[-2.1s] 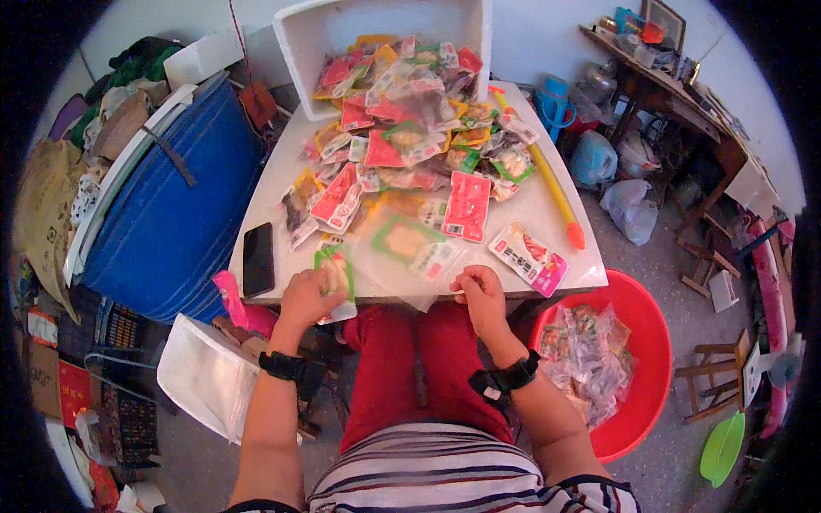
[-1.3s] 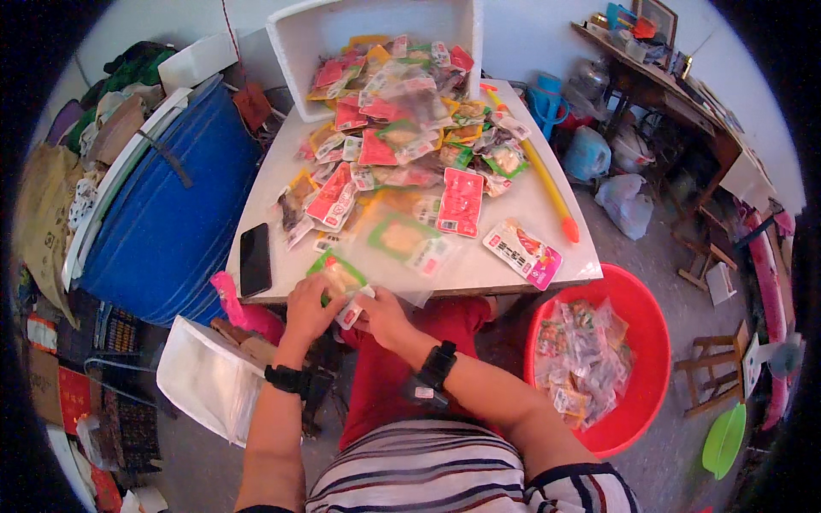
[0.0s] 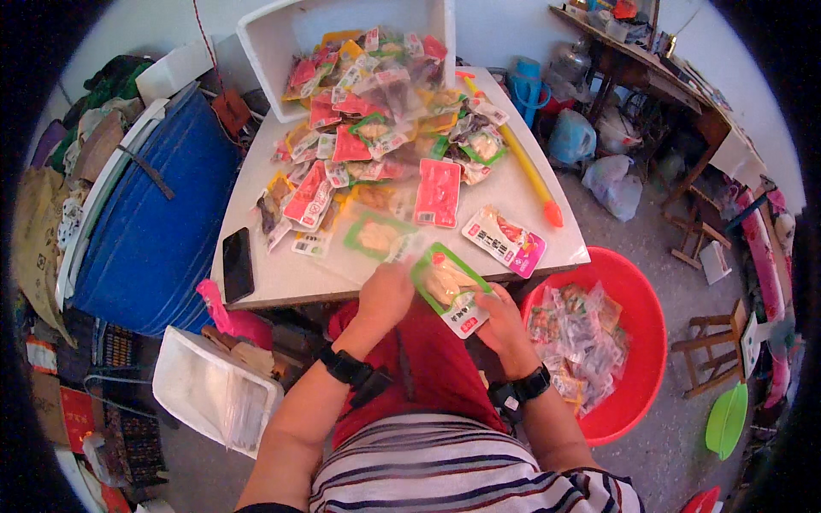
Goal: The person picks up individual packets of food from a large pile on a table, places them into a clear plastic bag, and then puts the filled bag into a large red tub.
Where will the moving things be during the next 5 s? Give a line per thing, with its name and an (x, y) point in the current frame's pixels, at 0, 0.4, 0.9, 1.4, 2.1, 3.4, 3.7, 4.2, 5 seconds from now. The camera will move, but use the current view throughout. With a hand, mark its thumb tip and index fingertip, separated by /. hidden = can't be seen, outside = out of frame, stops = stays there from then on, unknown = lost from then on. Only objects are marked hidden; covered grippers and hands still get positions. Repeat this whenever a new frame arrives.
green snack packet: (452, 289) (424, 287) (395, 279) (367, 266) (367, 245) (533, 341) hidden hidden hidden
clear plastic bag with green packet: (376, 241) (377, 243) (381, 245) (378, 251) (372, 240) (531, 321) (594, 336) (593, 367) hidden
left hand: (406, 278)/(406, 265) (411, 281)/(403, 281) (406, 294)/(402, 295) (406, 305)/(403, 300) (374, 271)/(375, 261) (363, 331)/(366, 328) (366, 337)/(366, 333) (367, 334)/(367, 331) (326, 342)/(326, 339)
right hand: (480, 296)/(474, 284) (440, 277)/(431, 267) (440, 289)/(438, 284) (413, 289)/(405, 285) (449, 276)/(448, 271) (555, 329)/(552, 319) (599, 353)/(601, 349) (580, 382)/(584, 381) (464, 332)/(465, 324)

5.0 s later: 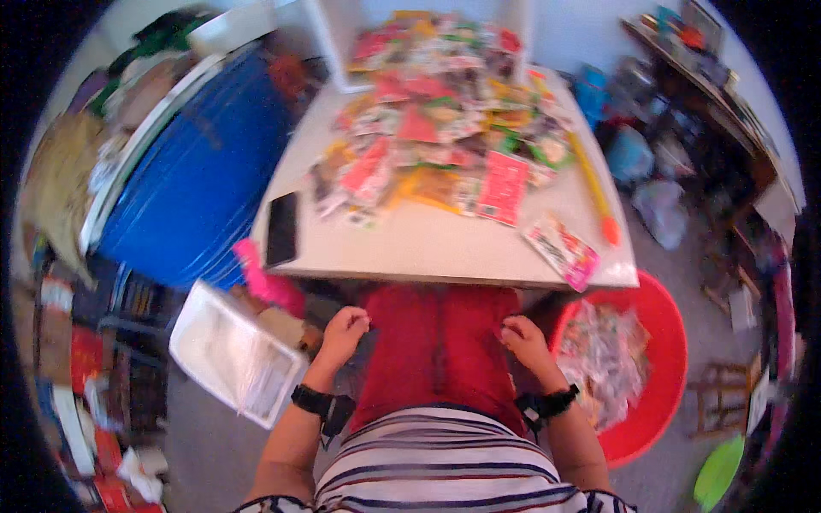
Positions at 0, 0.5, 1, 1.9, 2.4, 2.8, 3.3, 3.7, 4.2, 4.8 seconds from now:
clear plastic bag: hidden hidden (263, 371) (420, 231) (422, 230) (425, 260) (426, 274) (409, 248) (396, 221) (392, 226)
red snack packet: (502, 189) (502, 189) (502, 189) (502, 189) (502, 189) (502, 189) (502, 189) (502, 189) (502, 189) (454, 245)
left hand: (364, 321)/(364, 318) (244, 358)/(235, 352) (238, 361)/(238, 365) (416, 246)/(412, 250) (431, 259)/(425, 245) (433, 267)/(429, 269) (430, 274)/(434, 274) (388, 247)/(386, 246) (425, 251)/(423, 243) (428, 248)/(425, 236)
right hand: (503, 333)/(504, 325) (474, 342)/(473, 333) (467, 344)/(468, 334) (426, 240)/(424, 244) (442, 237)/(440, 239) (438, 252)/(436, 257) (432, 264)/(433, 268) (435, 245)/(433, 250) (455, 234)/(457, 233) (457, 236)/(464, 229)

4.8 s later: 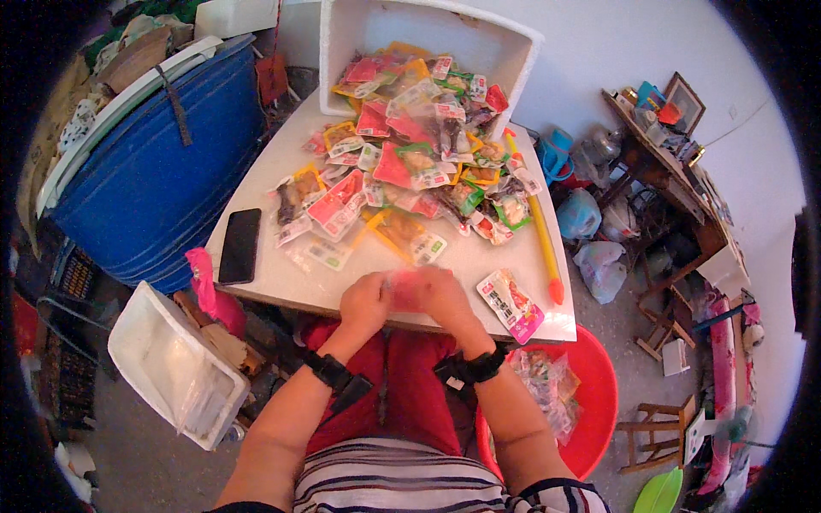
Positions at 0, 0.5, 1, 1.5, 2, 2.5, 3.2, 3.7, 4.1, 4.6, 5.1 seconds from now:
clear plastic bag: (353, 263) (352, 264) (356, 262) (365, 262) (385, 270) (394, 272) stops
red snack packet: (410, 290) (425, 300) (450, 303) (445, 312) (419, 297) (405, 285) (398, 276) stops
red snack packet: (337, 204) (337, 204) (337, 204) (337, 204) (337, 204) (337, 204) (340, 198) (340, 202) (380, 235) (452, 333) (473, 324)
left hand: (386, 289)/(384, 277) (389, 289)/(388, 280) (389, 289)/(384, 289) (402, 291)/(399, 284) (414, 301)/(413, 296) (421, 306)/(424, 298) (324, 207)/(314, 199) (322, 207)/(326, 210) (369, 254)/(374, 247) (412, 357)/(421, 349) (411, 324)/(406, 309)
right hand: (416, 282)/(422, 276) (450, 280)/(456, 271) (472, 311)/(469, 296) (464, 315)/(457, 303) (440, 299)/(431, 293) (445, 297)/(445, 295) (446, 294)/(445, 289) (446, 295)/(444, 290) (461, 291)/(455, 288) (490, 331)/(473, 320) (495, 344)/(490, 319)

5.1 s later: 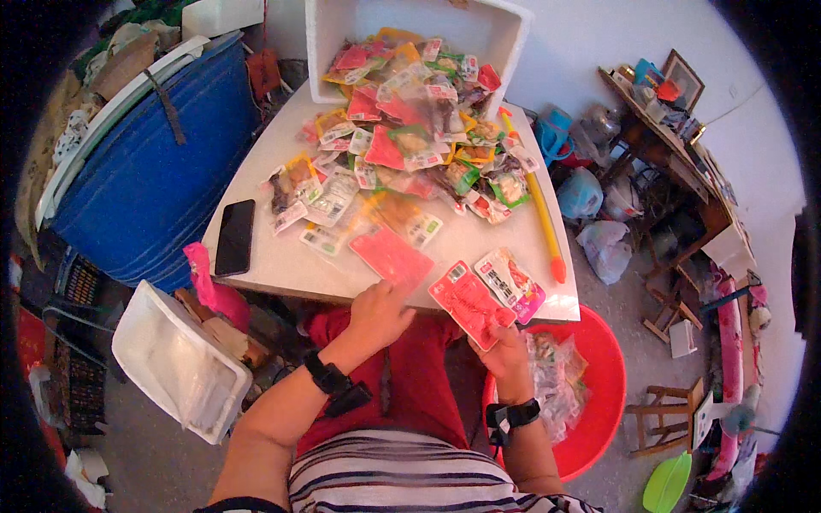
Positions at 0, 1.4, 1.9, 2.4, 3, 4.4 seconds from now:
clear plastic bag: (387, 256) (376, 262) (378, 271) (370, 270) (371, 271) (413, 271)
red snack packet: (391, 258) (378, 263) (375, 262) (383, 259) (385, 262) (400, 287)
red snack packet: (471, 305) (438, 316) (395, 284) (361, 274) (356, 266) (380, 289)
left hand: (408, 307)/(402, 292) (410, 306)/(408, 300) (405, 312)/(403, 307) (402, 315)/(402, 312) (384, 318)/(394, 300) (363, 229)/(383, 222)
right hand: (494, 325)/(489, 300) (457, 320)/(454, 307) (420, 298)/(415, 297) (406, 297)/(400, 294) (436, 293)/(436, 285) (435, 293)/(432, 293)

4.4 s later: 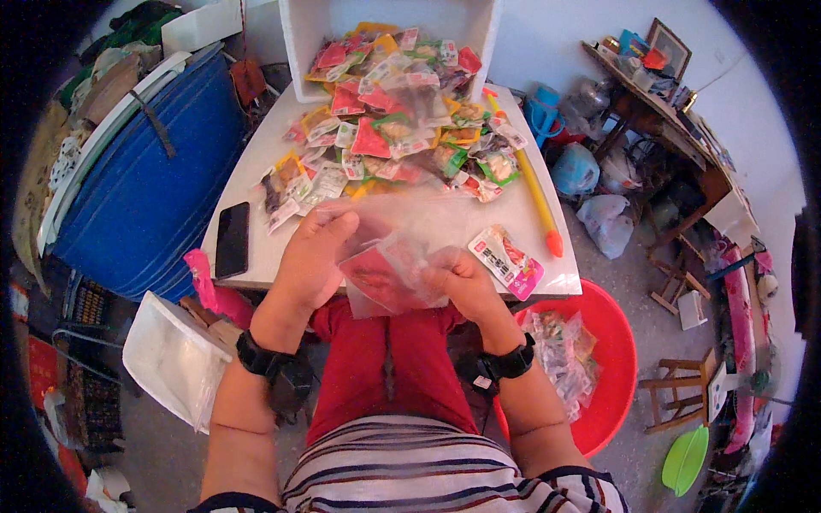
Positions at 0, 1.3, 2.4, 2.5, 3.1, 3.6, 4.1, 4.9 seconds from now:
clear plastic bag: (400, 253) (416, 256) (428, 346) (464, 342) (566, 375) (542, 384) (571, 392) hidden
red snack packet: (389, 269) (414, 274) (432, 354) (451, 361) (516, 383) (542, 391) hidden hidden
red snack packet: (368, 273) (381, 265) (410, 352) hidden hidden hidden hidden hidden
left hand: (346, 215)/(367, 207) (367, 296)/(370, 278) (369, 359)/(373, 349) (368, 356)/(374, 344) (353, 336)/(352, 330) (352, 336)/(351, 329) (349, 334)/(349, 328) (292, 339)/(289, 331)
right hand: (426, 275)/(425, 274) (452, 266)/(449, 262) (472, 342)/(475, 339) (494, 347)/(496, 344) (559, 383)/(558, 386) (566, 390)/(565, 392) (599, 424)/(599, 425) (474, 339)/(473, 334)

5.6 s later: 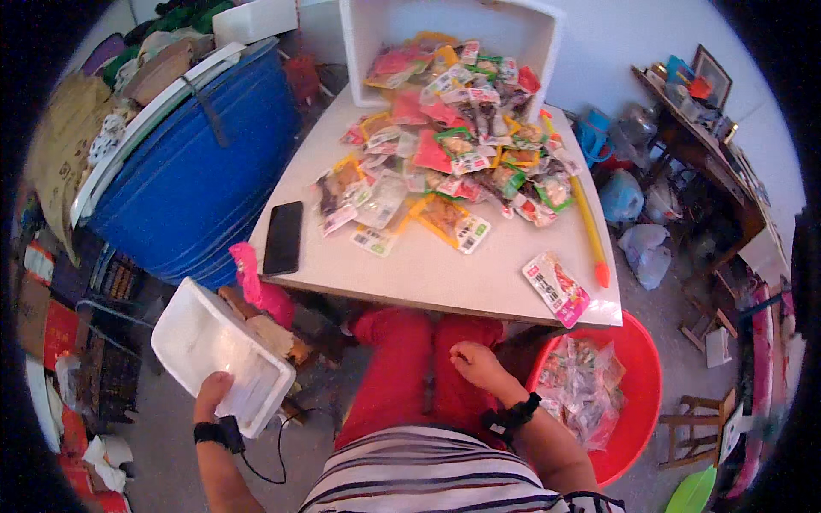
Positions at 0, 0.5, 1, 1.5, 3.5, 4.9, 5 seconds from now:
clear plastic bag: (241, 385) (237, 383) (229, 385) (252, 280) (373, 247) (439, 244) (441, 243)
silvery white snack packet: (381, 201) (381, 201) (381, 201) (381, 201) (384, 197) (506, 277) (502, 283)
left hand: (229, 379)/(227, 381) (229, 397)/(225, 387) (213, 383)/(212, 385) (267, 295)/(269, 293) (368, 268)/(363, 254) (444, 275)/(437, 268) (446, 274)/(440, 267)
right hand: (455, 359)/(455, 354) (452, 358)/(453, 354) (450, 359)/(451, 353) (442, 328)/(441, 322) (380, 220)/(380, 226) (541, 275)/(540, 271) (534, 283)/(535, 277)

